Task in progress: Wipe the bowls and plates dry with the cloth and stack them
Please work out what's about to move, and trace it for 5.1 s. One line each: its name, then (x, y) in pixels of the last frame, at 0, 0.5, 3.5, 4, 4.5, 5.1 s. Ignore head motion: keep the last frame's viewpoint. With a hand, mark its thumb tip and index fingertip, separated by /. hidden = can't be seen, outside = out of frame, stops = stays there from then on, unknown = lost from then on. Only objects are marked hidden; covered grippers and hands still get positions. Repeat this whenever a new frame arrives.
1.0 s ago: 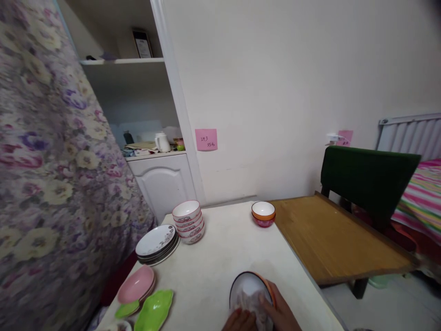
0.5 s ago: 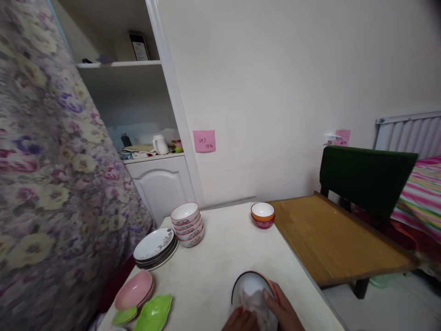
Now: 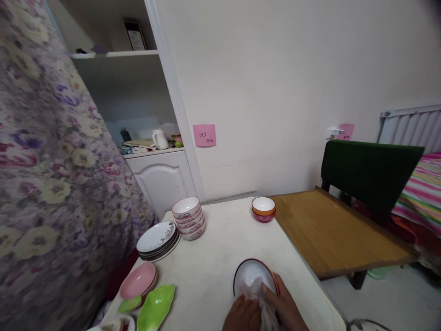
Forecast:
orange bowl with white inside: (255, 282) (256, 284) (246, 296) (243, 294) (241, 300) (243, 307)
thin white cloth: (259, 299) (267, 308) (241, 298) (239, 297) (236, 303) (236, 307)
left hand: (260, 314)/(261, 312) (266, 314)/(264, 317) (232, 292)/(235, 277) (233, 295)/(234, 279) (228, 299)/(230, 281) (230, 304)/(237, 286)
right hand: (264, 284)/(263, 273) (267, 283)/(262, 277) (260, 327)/(247, 282) (260, 327)/(247, 285) (260, 330)/(245, 282) outside/(244, 290)

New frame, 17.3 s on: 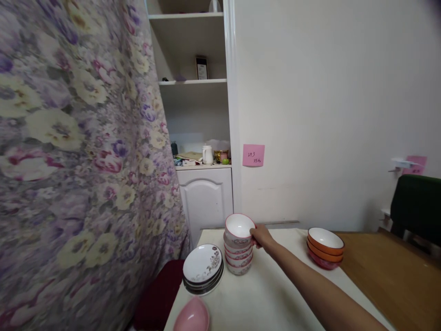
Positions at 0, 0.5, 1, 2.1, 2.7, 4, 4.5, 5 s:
pink-rimmed floral bowl: (240, 229) (312, 329) outside outside outside outside outside outside
right hand: (246, 231)/(247, 234) outside/(319, 324) outside outside outside outside outside outside

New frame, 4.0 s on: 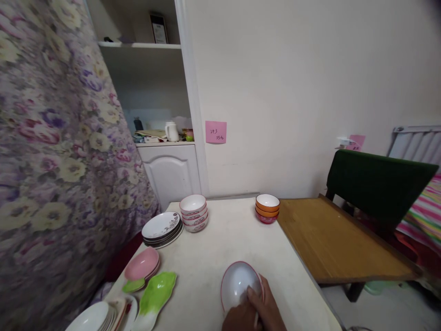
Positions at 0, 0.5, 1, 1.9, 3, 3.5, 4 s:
thin white cloth: hidden (253, 302) (253, 304) (254, 299) (255, 304) (233, 287) (227, 288)
pink-rimmed floral bowl: (242, 288) (243, 288) (243, 290) (242, 288) (243, 286) (255, 279) (248, 289)
right hand: (251, 285)/(251, 271) (254, 283)/(252, 272) (253, 284)/(251, 275) (257, 279)/(250, 276) (260, 276)/(252, 279) (268, 271)/(262, 267) (257, 291)/(254, 275)

